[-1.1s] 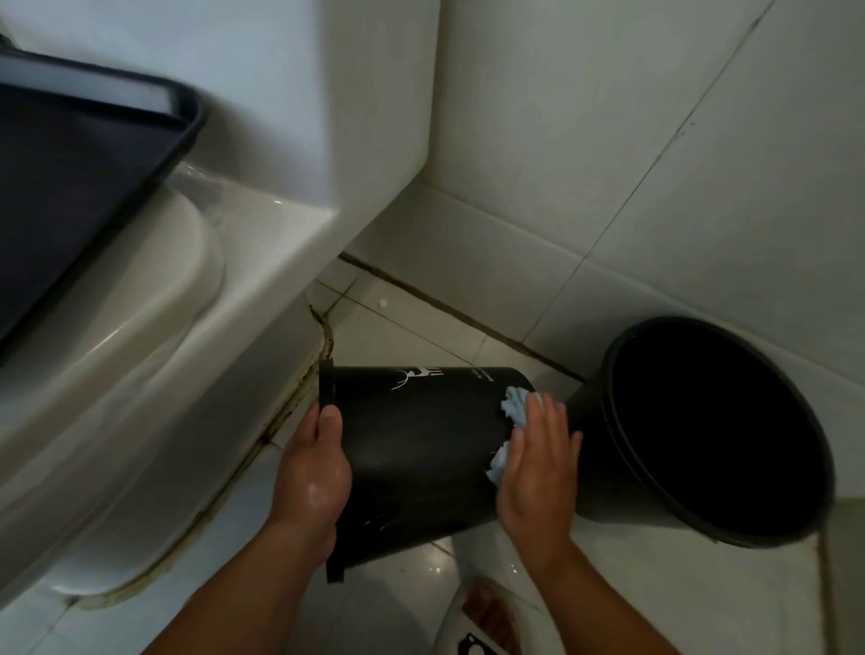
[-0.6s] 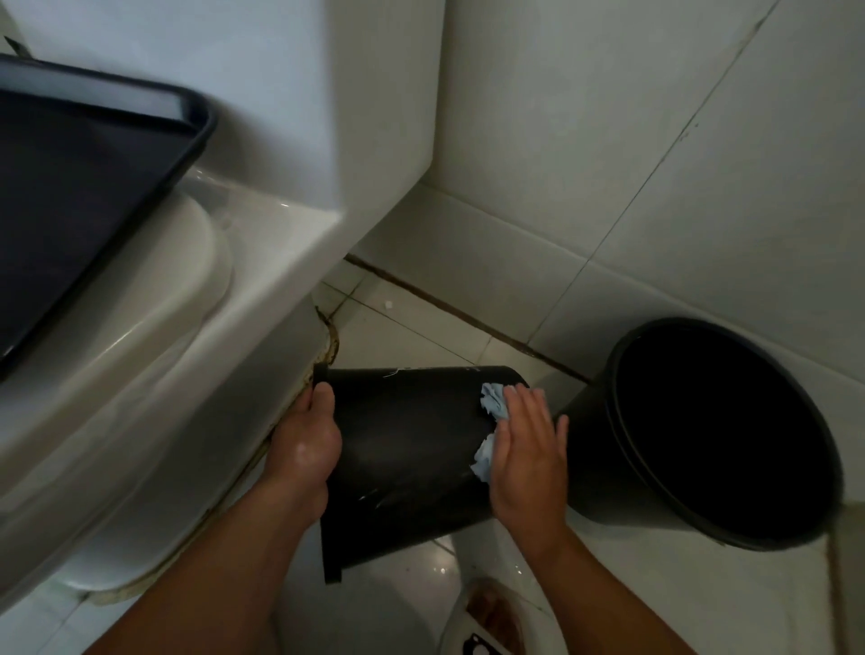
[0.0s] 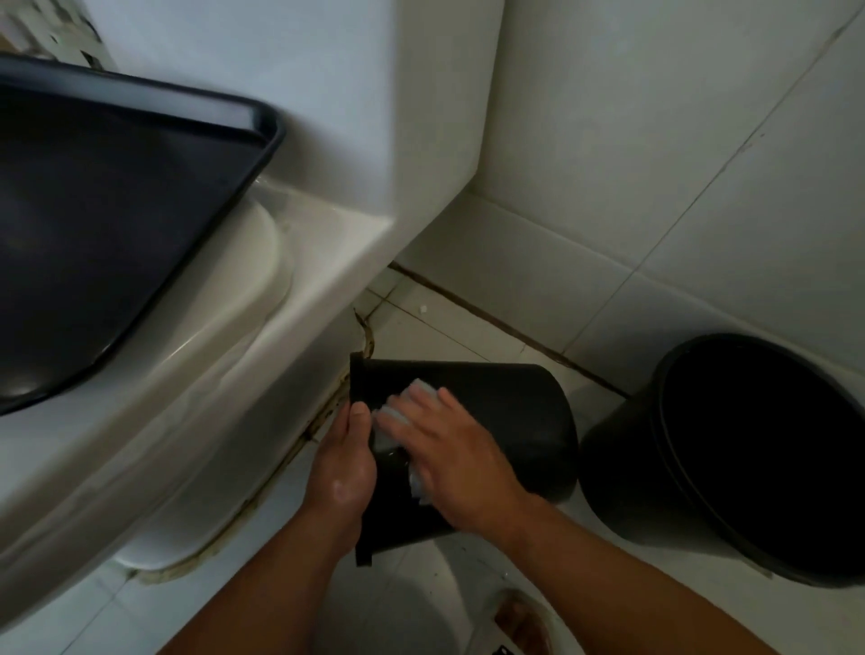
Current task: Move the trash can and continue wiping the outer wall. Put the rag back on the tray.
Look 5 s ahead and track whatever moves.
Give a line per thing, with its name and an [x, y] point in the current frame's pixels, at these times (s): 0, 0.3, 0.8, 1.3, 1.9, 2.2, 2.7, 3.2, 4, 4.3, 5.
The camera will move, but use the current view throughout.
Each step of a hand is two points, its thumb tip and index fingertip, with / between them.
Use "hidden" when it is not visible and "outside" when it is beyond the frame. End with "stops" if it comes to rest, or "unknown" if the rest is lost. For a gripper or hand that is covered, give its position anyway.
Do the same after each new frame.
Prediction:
small black trash can: [462, 446] [461, 447] [462, 448] [459, 458] [461, 460] [462, 456] [465, 458] [461, 458] [519, 346] [530, 341] [549, 328]
light blue rag: [409, 432] [445, 412] [504, 413] [527, 422] [518, 438] [428, 456] [412, 445] [551, 471] [740, 469] [722, 456] hidden
left hand: [360, 401]/[373, 394] [361, 391]/[369, 386] [370, 391]/[379, 389] [369, 402]/[372, 391] [367, 403]/[376, 395] [367, 404]/[384, 406] [368, 410]/[397, 417] [375, 406]/[386, 399] [551, 413]/[566, 391] [546, 409]/[562, 389] unknown
right hand: [407, 458]/[380, 411] [446, 410]/[435, 360] [498, 426]/[502, 384] [519, 441]/[530, 400] [507, 450]/[521, 409] [428, 484]/[430, 420] [400, 473]/[399, 416] [554, 476]/[568, 439] [756, 429]/[768, 376] [731, 422]/[742, 371] unknown

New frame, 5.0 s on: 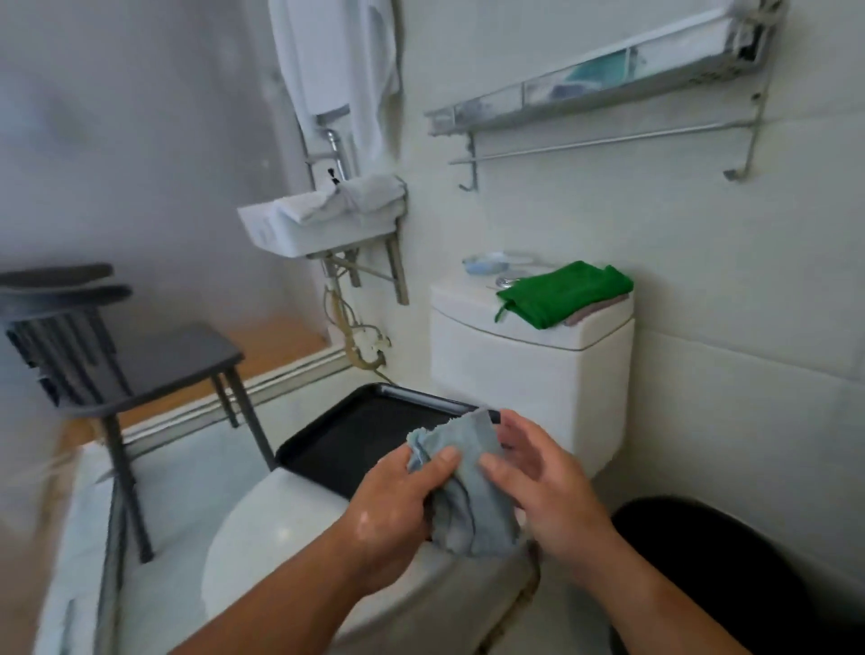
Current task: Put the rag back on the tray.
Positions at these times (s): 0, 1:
light blue rag: [464, 483] [412, 496]
left hand: [455, 452]/[474, 455] [387, 477]/[385, 472]
right hand: [477, 463]/[485, 419] [439, 481]/[430, 458]

